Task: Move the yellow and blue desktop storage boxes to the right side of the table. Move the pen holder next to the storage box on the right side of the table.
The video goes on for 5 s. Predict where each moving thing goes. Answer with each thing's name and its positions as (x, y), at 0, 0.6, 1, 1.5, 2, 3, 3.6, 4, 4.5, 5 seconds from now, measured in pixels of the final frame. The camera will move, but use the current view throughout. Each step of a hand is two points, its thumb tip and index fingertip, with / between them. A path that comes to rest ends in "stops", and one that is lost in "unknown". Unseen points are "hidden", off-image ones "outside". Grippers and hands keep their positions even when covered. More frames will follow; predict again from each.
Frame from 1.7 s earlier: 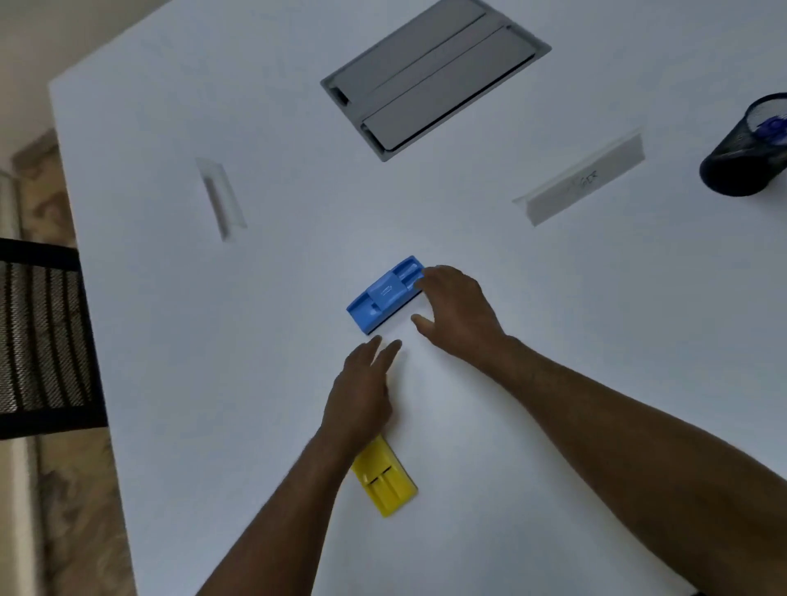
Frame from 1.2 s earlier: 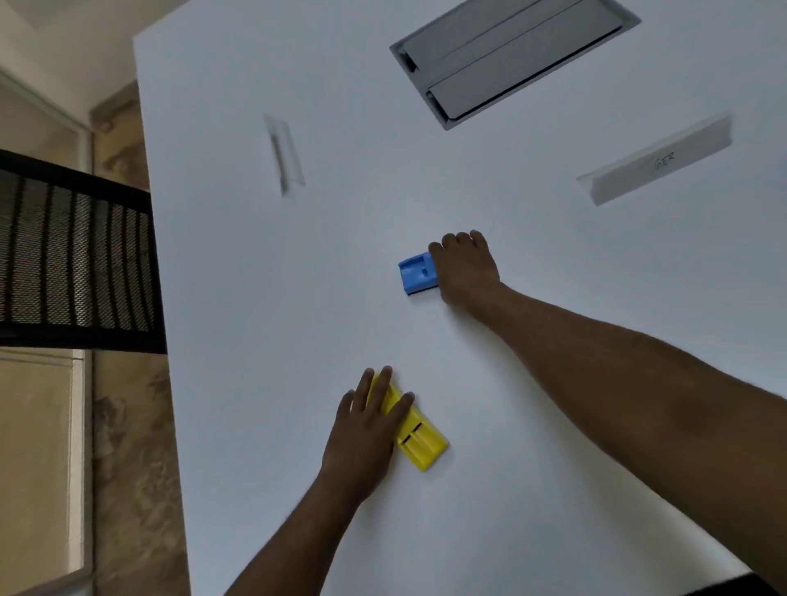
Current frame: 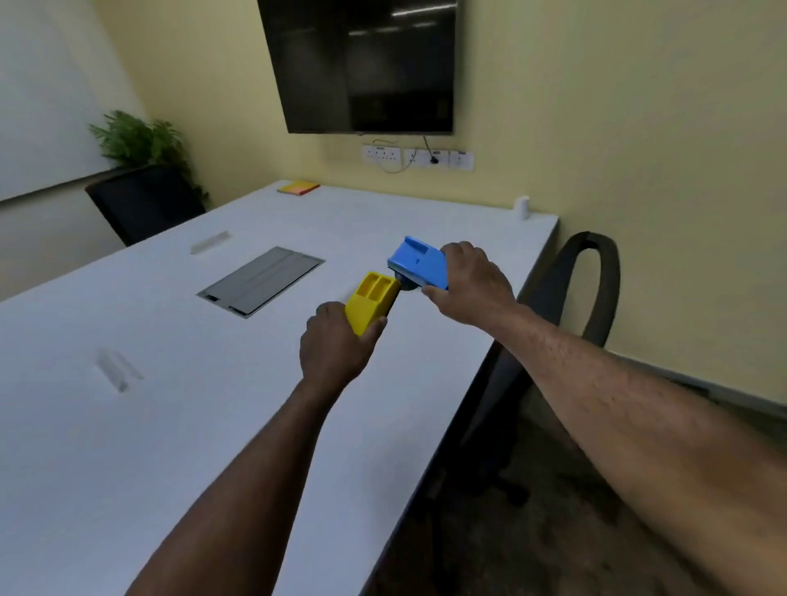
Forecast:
blue storage box: (423, 264) (730, 217) (781, 225) (719, 192) (638, 197) (508, 202) (484, 208) stops
yellow storage box: (369, 304) (647, 203) (706, 193) (671, 170) (600, 195) (496, 220) (483, 227) (477, 219) stops
left hand: (388, 312)/(350, 315) (676, 215)/(616, 218) (732, 198)/(673, 197) (689, 171)/(652, 181) (611, 194)/(588, 198) (507, 211)/(494, 217) (491, 213)/(481, 221) (487, 205)/(474, 216) (473, 229)/(464, 236) (463, 268)/(443, 281)
right hand: (431, 281)/(451, 248) (734, 239)/(761, 209) (782, 241)/outside (721, 203)/(736, 190) (637, 199)/(640, 190) (513, 201)/(513, 195) (484, 206)/(488, 201) (485, 197)/(487, 196) (477, 200)/(477, 201) (461, 246)/(448, 243)

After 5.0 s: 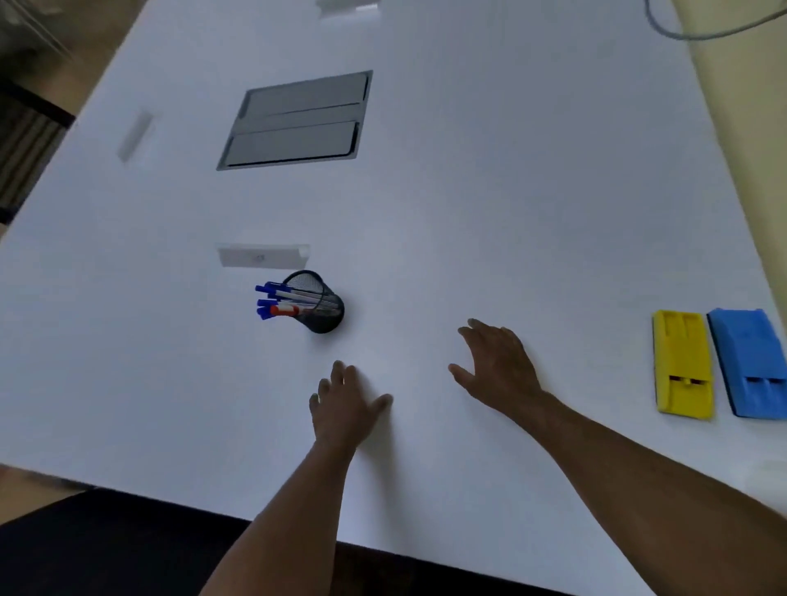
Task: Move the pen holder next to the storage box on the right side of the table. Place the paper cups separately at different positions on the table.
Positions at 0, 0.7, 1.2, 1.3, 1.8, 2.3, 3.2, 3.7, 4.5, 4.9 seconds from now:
black mesh pen holder: (314, 302) (316, 301) (337, 289) (362, 279) (577, 225) (700, 230) (716, 236) (704, 236) stops
white paper cup: outside outside outside outside outside outside outside outside outside (640, 355)
left hand: (388, 398)/(346, 372) (377, 393)/(313, 342) (378, 392)/(313, 340) (377, 395)/(312, 341) (385, 399)/(323, 344) (482, 394)/(431, 315) (517, 404)/(463, 311) (507, 401)/(470, 328) (476, 408)/(457, 349) (529, 385)/(495, 343)
right hand: (447, 369)/(459, 332) (310, 320)/(314, 288) (332, 308)/(337, 288) (351, 299)/(358, 285) (570, 242)/(588, 239) (693, 241)/(713, 239) (683, 275)/(740, 247) (590, 396)/(616, 364) outside (670, 361)/(659, 356)

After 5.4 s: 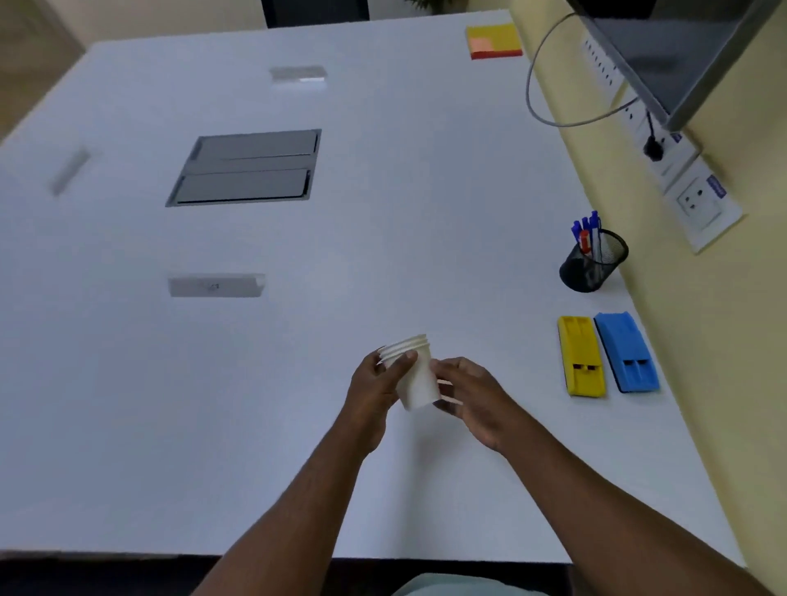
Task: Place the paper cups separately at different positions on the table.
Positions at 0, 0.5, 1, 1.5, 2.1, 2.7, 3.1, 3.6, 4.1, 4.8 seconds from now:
white paper cup: hidden (367, 383) (349, 342) (294, 269) (297, 271) (297, 271) (297, 271) hidden hidden hidden
white paper cup: (412, 374) (366, 401) (319, 404) (253, 376) (254, 384) (139, 447) outside hidden hidden outside
left hand: (413, 357)/(404, 350) (396, 396)/(353, 373) (335, 389)/(300, 376) (254, 352)/(235, 353) (253, 361)/(235, 359) (170, 440)/(100, 409) outside unknown
right hand: (430, 360)/(431, 368) (383, 382)/(378, 380) (361, 324)/(363, 329) (303, 274)/(303, 276) (278, 309)/(280, 309) (159, 419)/(156, 426) outside unknown

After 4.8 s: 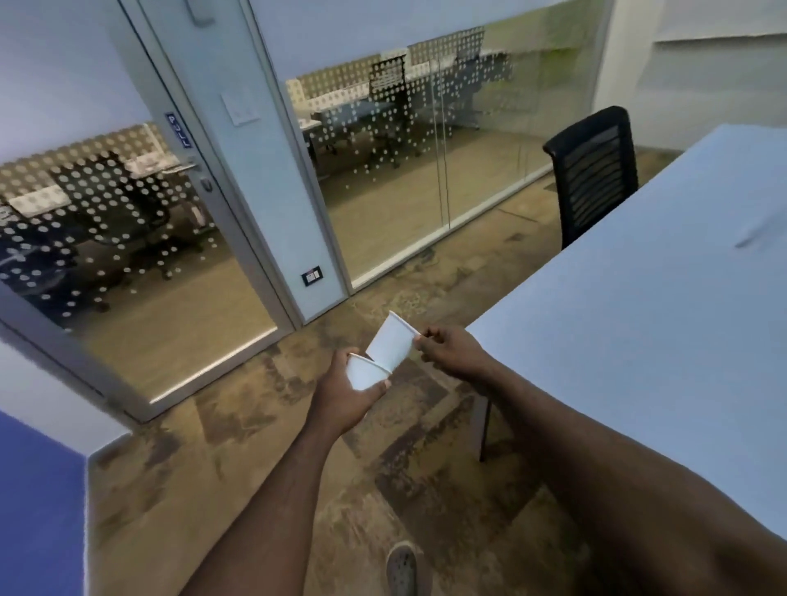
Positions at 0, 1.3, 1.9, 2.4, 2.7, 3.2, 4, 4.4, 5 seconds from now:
white paper cup: (392, 340) (754, 262) (747, 257) stops
white paper cup: (364, 375) (648, 262) (647, 256) (564, 265) (452, 248) (431, 204) (508, 141) (566, 116) (662, 85)
left hand: (395, 375)/(363, 344) (661, 263)/(647, 261) (660, 256)/(648, 257) (565, 263)/(565, 268) (458, 249)/(462, 248) (435, 206)/(435, 201) (511, 141)/(510, 139) (566, 117)/(569, 114) (660, 88)/(665, 84)
right hand: (423, 332)/(422, 343) (753, 253)/(757, 255) (710, 257)/(738, 253) (561, 273)/(572, 270) (461, 251)/(457, 252) (435, 200)/(435, 205) (516, 137)/(516, 141) (574, 112)/(574, 117) (672, 82)/(670, 87)

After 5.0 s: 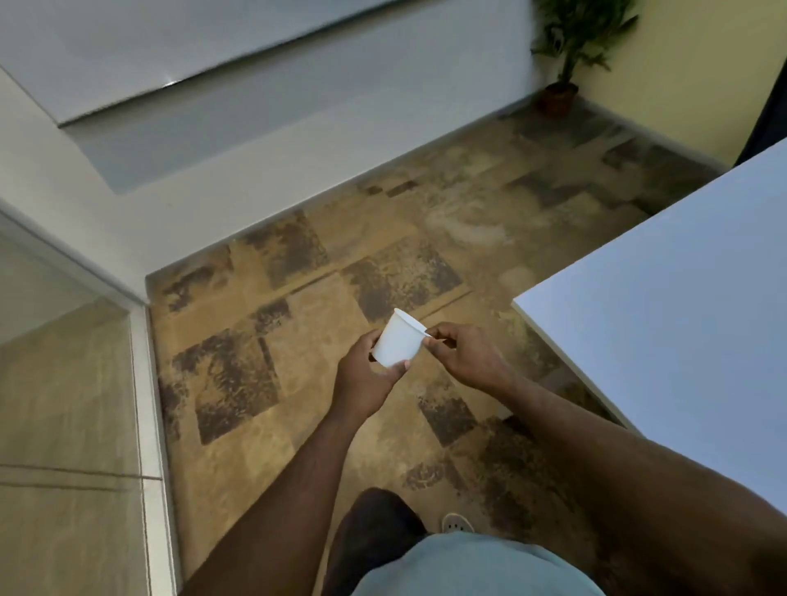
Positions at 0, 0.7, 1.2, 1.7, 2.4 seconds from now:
white paper cup: (398, 339) (462, 151) (575, 105) (745, 127) outside
left hand: (409, 352)/(383, 321) (460, 162)/(458, 145) (571, 114)/(577, 100) (728, 133)/(747, 127) outside
right hand: (425, 328)/(423, 333) (480, 153)/(477, 161) (595, 106)/(589, 114) (764, 130)/(758, 140) outside

